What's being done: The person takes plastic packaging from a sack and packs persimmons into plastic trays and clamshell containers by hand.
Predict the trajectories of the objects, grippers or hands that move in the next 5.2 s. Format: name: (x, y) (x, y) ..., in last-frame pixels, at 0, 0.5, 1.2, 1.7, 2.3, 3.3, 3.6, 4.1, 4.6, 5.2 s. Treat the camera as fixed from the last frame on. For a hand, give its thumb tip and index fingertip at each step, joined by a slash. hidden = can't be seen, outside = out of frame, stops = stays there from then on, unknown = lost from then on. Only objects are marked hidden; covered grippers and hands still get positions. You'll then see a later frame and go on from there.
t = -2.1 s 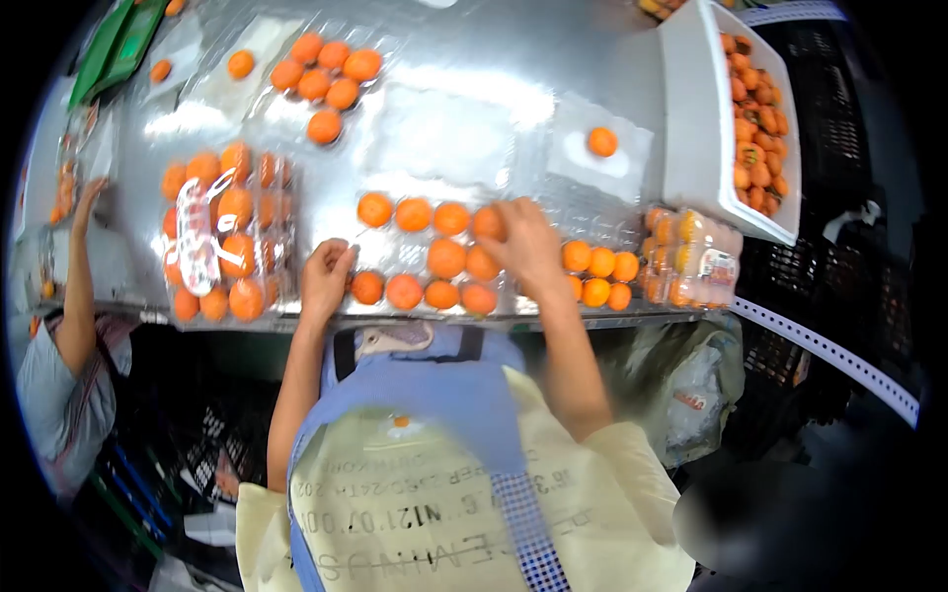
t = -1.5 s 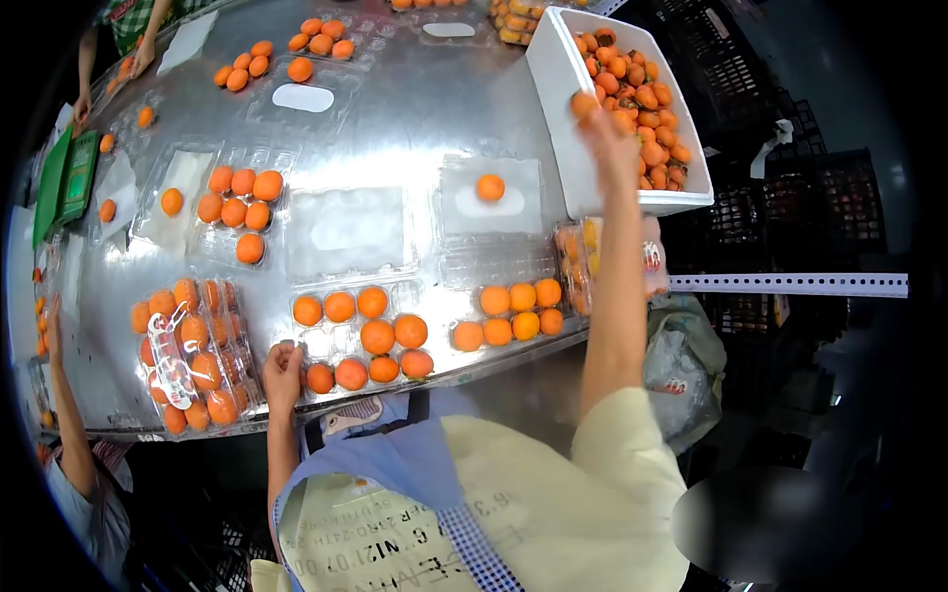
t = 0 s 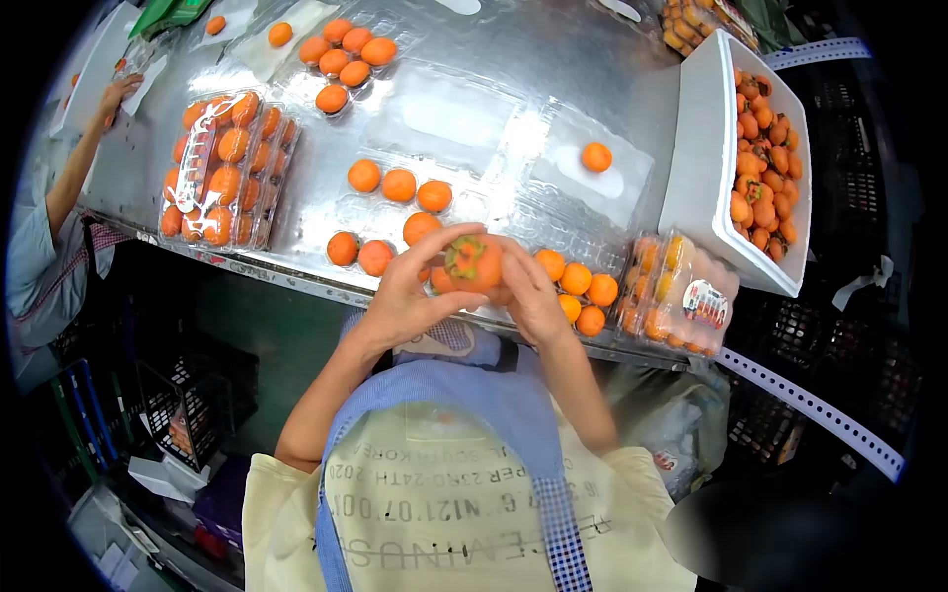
orange persimmon: (472, 262) (474, 257) (477, 249) (596, 198) hidden hidden hidden hidden hidden hidden
orange persimmon: (422, 229) (422, 229) (422, 229) (422, 229) (422, 229) (413, 234) (413, 229) (397, 219) (401, 240) (502, 193)
left hand: (482, 308)/(479, 226) (485, 292)/(479, 224) (470, 268)/(475, 217) (469, 275)/(467, 225) (423, 242)/(421, 215) (336, 234)/(334, 221) (344, 235)/(343, 223) (404, 244)/(402, 196) (417, 278)/(396, 211) (429, 281)/(403, 206)
right hand: (500, 257)/(477, 235) (488, 268)/(487, 235) (465, 266)/(478, 221) (590, 199)/(593, 178) (761, 129)/(776, 126) (428, 244)/(406, 209) (424, 244)/(406, 197) (412, 257)/(421, 180) (410, 263)/(417, 203) (530, 192)/(506, 177)

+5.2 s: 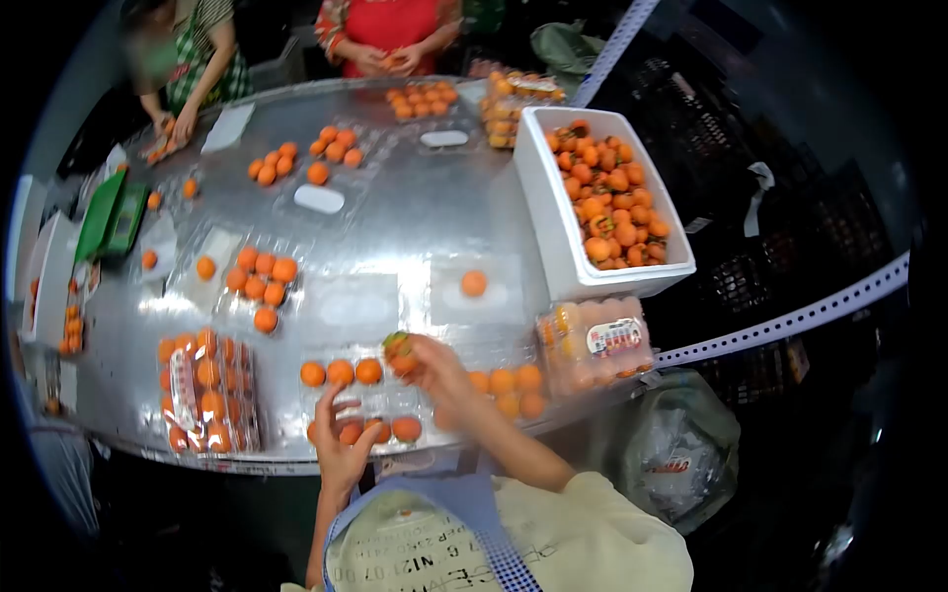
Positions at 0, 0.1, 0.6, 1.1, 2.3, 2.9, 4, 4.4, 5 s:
orange persimmon: (401, 354) (465, 287) hidden hidden hidden hidden hidden hidden hidden
reddish-orange persimmon: (353, 434) (353, 434) (353, 434) (348, 430) (325, 409) (330, 405) (310, 403) (305, 405) (310, 396)
left hand: (380, 429)/(343, 388) (371, 424)/(350, 394) (312, 431)/(300, 415) (273, 443)/(268, 431) (309, 420)/(308, 393) (301, 412)/(307, 391) (310, 425)/(294, 387) (307, 419)/(279, 381) (302, 413)/(291, 382)
right hand: (418, 345)/(401, 341) (478, 279)/(461, 281) (498, 217)/(510, 194) (346, 447)/(331, 422) (317, 421)/(313, 388) (320, 411)/(321, 382) (319, 430)/(318, 375) (305, 425)/(302, 384) (306, 412)/(303, 376)

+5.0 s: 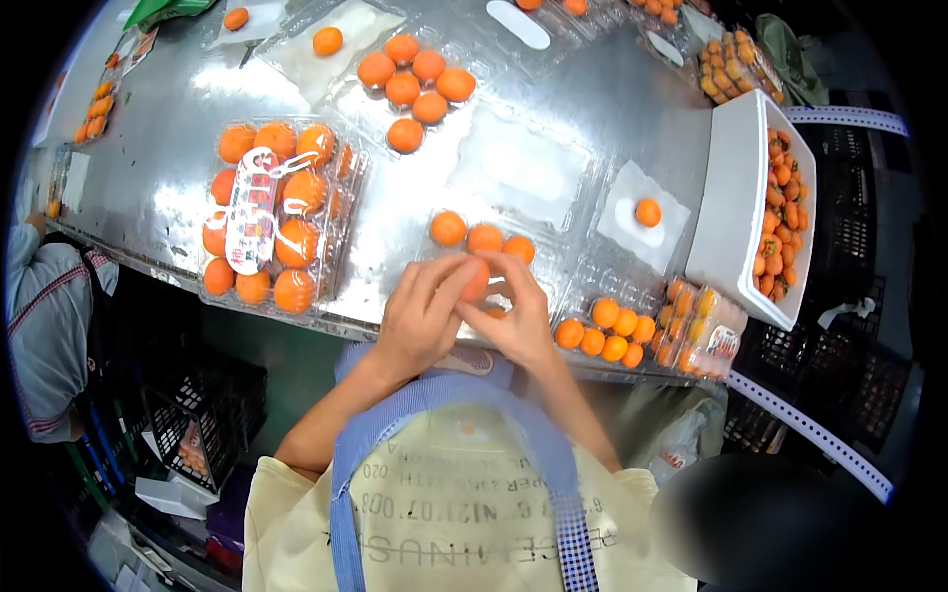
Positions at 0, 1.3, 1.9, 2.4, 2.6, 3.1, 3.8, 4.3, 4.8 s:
reddish-orange persimmon: (471, 280) (422, 23) stops
reddish-orange persimmon: (529, 331) (529, 331) (529, 331) (529, 331) (529, 331) (529, 331) (528, 330) (544, 328) (506, 309)
left hand: (455, 302)/(471, 264) (420, 214)/(422, 197) (421, 209)/(425, 197) (398, 240)/(401, 225) (402, 270)/(405, 256) (421, 303)/(426, 287) (428, 314)/(436, 299) (489, 328)/(498, 310) (495, 299)/(511, 291)
right hand: (461, 302)/(479, 253) (429, 26)/(416, 12) (433, 29)/(413, 10) (556, 211)/(557, 189) (552, 293)/(555, 271) (532, 341)/(547, 316) (522, 349)/(539, 324) (540, 346)/(551, 318) (515, 328)/(530, 300)

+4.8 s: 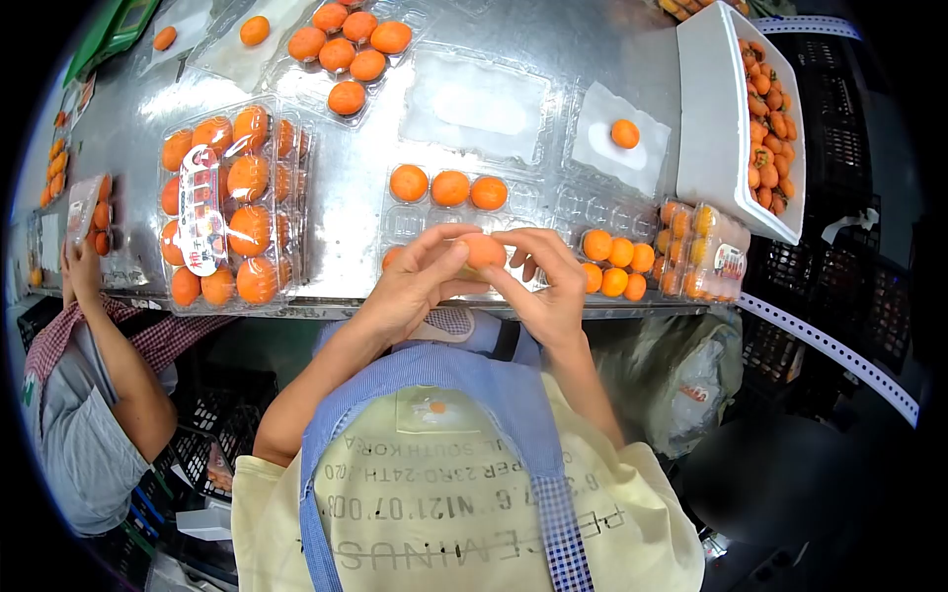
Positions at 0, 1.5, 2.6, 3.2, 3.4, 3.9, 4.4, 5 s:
left hand: (461, 242)/(481, 232) (471, 280)/(460, 208) (392, 238)/(386, 215) (397, 239)/(398, 222) (421, 260)/(417, 226) (467, 301)/(466, 238) (467, 298)/(469, 239) (429, 257)/(425, 218)
right hand: (490, 271)/(500, 236) (482, 261)/(491, 215) (509, 280)/(518, 246) (482, 292)/(490, 266) (484, 286)/(496, 256) (474, 279)/(472, 242) (466, 286)/(471, 238) (783, 166)/(772, 146)

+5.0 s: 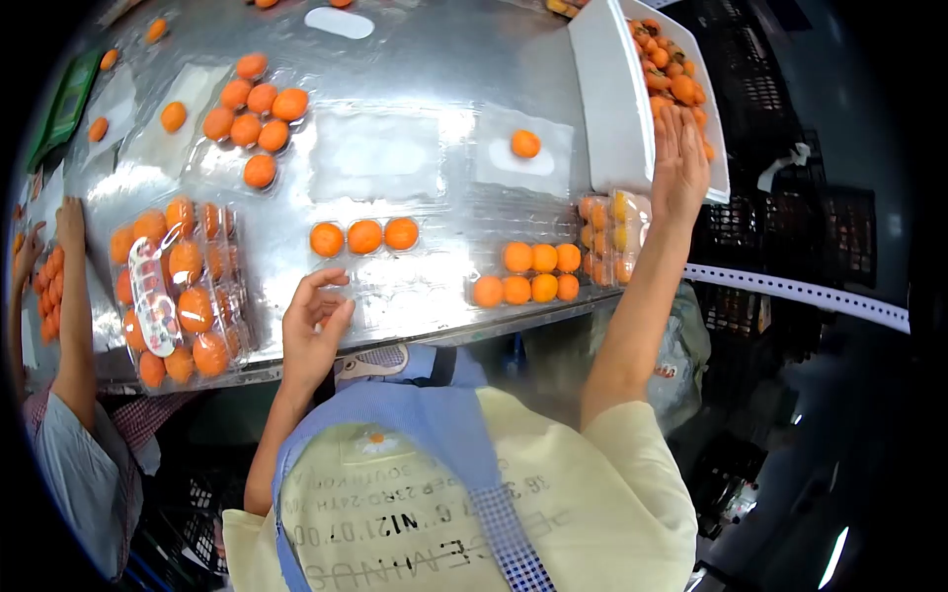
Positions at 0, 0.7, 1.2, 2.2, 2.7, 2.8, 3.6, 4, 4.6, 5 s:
orange persimmon: hidden (323, 320) (333, 296) hidden hidden hidden hidden hidden hidden hidden
orange persimmon: (401, 232) (401, 232) (401, 232) (401, 232) (403, 238) (402, 241) hidden hidden (388, 168) (388, 165)
clear plastic clamshell container: (382, 213) (382, 213) (382, 213) (382, 213) (382, 213) (382, 213) (401, 269) (396, 260) (381, 221) (384, 222)
left hand: (349, 306)/(339, 271) (284, 300)/(272, 281) (304, 295)/(299, 280) (363, 308)/(368, 288) (364, 302)/(369, 287) (365, 302)/(370, 286) (346, 301)/(340, 283) (349, 249)/(327, 212) (340, 165)/(298, 153) (322, 185)/(294, 162)
right hand: (677, 132)/(664, 115) (342, 334)/(326, 307) (345, 310)/(341, 271) (484, 182)/(489, 165) (404, 259)/(410, 225) (405, 261)/(412, 226) (413, 266)/(424, 226) (399, 260)/(407, 219) (384, 189)/(397, 151) (372, 249)/(365, 212)

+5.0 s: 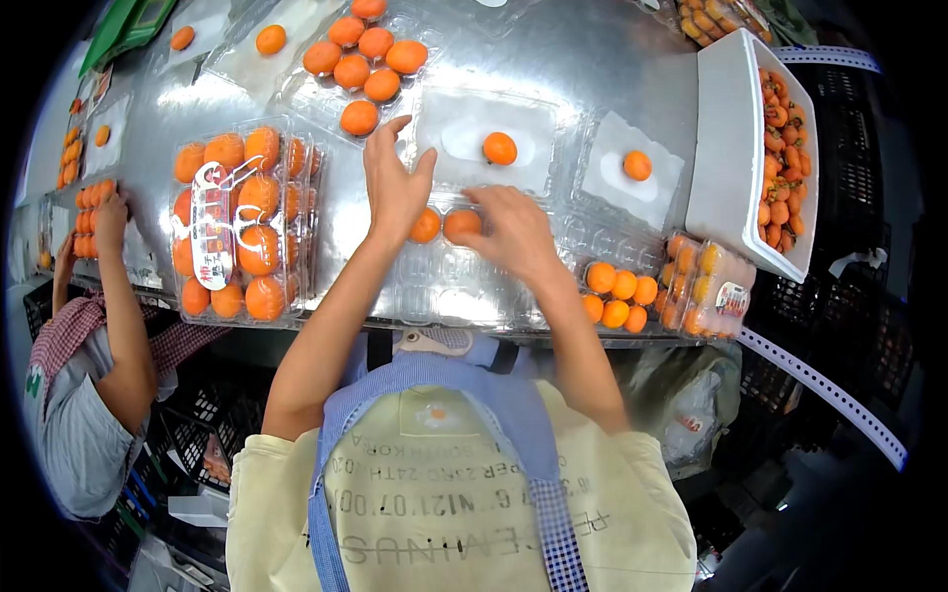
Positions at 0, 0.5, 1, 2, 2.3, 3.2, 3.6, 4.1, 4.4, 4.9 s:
orange persimmon: (462, 226) (464, 230) (471, 244) (510, 247) (820, 81) hidden hidden hidden hidden hidden
orange persimmon: (424, 225) (424, 225) (424, 225) (424, 225) (424, 225) (491, 224) (594, 260) (801, 242) hidden hidden
left hand: (429, 153)/(404, 121) (432, 247)/(429, 226) (453, 266)/(452, 247) (469, 298)/(461, 236) (468, 305)/(476, 281) (460, 322)/(475, 309) (472, 318)/(477, 314) (478, 295)/(475, 280) (478, 282)/(473, 270) (441, 226)/(430, 223)
right hand: (467, 234)/(470, 194) (468, 245)/(476, 215) (466, 261)/(485, 223) (509, 264)/(513, 223) (785, 197)/(773, 172) (513, 207)/(467, 195) (620, 246)/(567, 235) (790, 233)/(806, 238) (787, 226)/(793, 225) (490, 181)/(493, 139)

